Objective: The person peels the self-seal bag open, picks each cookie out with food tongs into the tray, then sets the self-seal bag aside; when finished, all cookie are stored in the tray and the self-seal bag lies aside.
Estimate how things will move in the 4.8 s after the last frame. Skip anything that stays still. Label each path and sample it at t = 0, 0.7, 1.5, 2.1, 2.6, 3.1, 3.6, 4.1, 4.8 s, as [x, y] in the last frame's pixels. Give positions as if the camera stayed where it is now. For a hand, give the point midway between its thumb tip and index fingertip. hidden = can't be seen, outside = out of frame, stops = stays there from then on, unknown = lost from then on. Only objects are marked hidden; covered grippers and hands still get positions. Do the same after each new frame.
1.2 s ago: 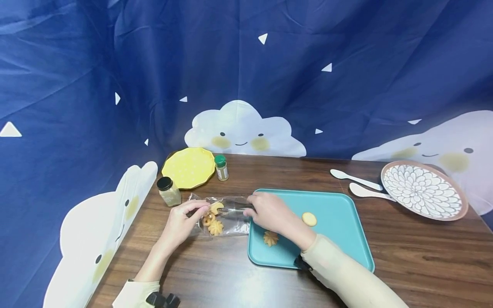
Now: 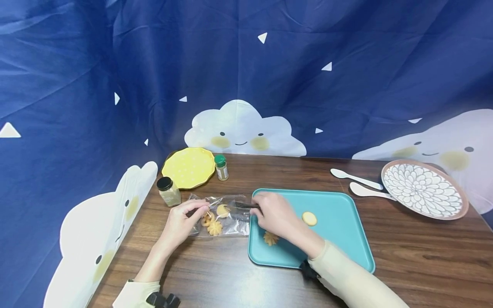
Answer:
metal food tongs: [246, 207] [315, 203] [342, 206] [309, 210] [261, 213] [265, 208] [246, 218] [236, 226] [265, 218]
round swirl cookie: [223, 210] [288, 203] [322, 205] [319, 211] stops
flower-shaped cookie: [215, 228] [215, 228] [215, 228] [215, 228] [215, 228] [215, 228] [215, 228] [213, 230] [242, 223]
right hand: [257, 211] [330, 206] [357, 211] [321, 211] [272, 214] [274, 209] [256, 220] [249, 229] [280, 218]

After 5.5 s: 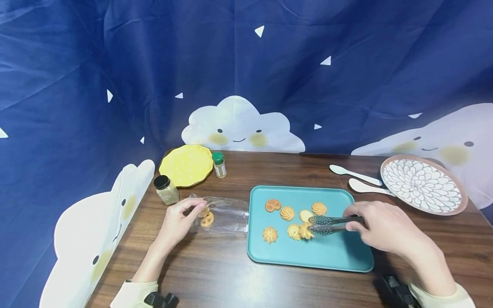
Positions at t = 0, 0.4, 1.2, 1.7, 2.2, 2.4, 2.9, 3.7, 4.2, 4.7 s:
metal food tongs: [336, 224] [343, 229] [251, 209] [227, 213] [229, 215] [225, 217] [224, 219] [225, 216] [227, 216] [238, 214]
right hand: [348, 222] [357, 226] [262, 211] [240, 218] [242, 216] [237, 219] [240, 218] [239, 221] [243, 221] [253, 219]

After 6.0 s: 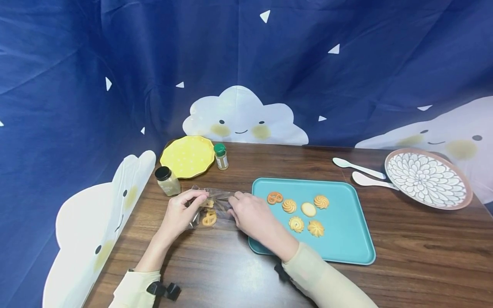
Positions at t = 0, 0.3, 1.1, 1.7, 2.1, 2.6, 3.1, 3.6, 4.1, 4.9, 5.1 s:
metal food tongs: [223, 203] [229, 202] [228, 205] [241, 209] [234, 211] [240, 205] [287, 191] [312, 190] [317, 186] [239, 210] [229, 213]
ridged ring cookie: [208, 204] [211, 199] [211, 204] [222, 207] [220, 208] [223, 205] [270, 191] [295, 191] stops
right hand: [237, 208] [243, 205] [243, 207] [258, 212] [250, 209] [256, 209] [301, 192] [327, 192] [331, 186] [252, 207] [245, 211]

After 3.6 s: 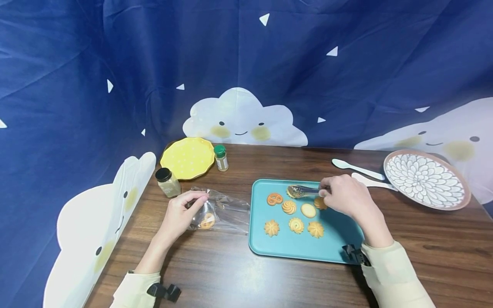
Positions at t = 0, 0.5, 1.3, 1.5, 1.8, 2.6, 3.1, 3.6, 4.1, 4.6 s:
metal food tongs: [311, 191] [317, 186] [239, 211] [229, 214] [226, 215] [256, 204] [343, 212] [356, 224] [393, 213] [395, 226]
pretzel-shaped cookie: [206, 222] [206, 222] [206, 222] [206, 222] [206, 220] [239, 207] [318, 210] [329, 220] stops
right hand: [326, 193] [330, 186] [252, 208] [245, 212] [241, 215] [277, 202] [366, 214] [378, 227] [414, 220] [407, 238]

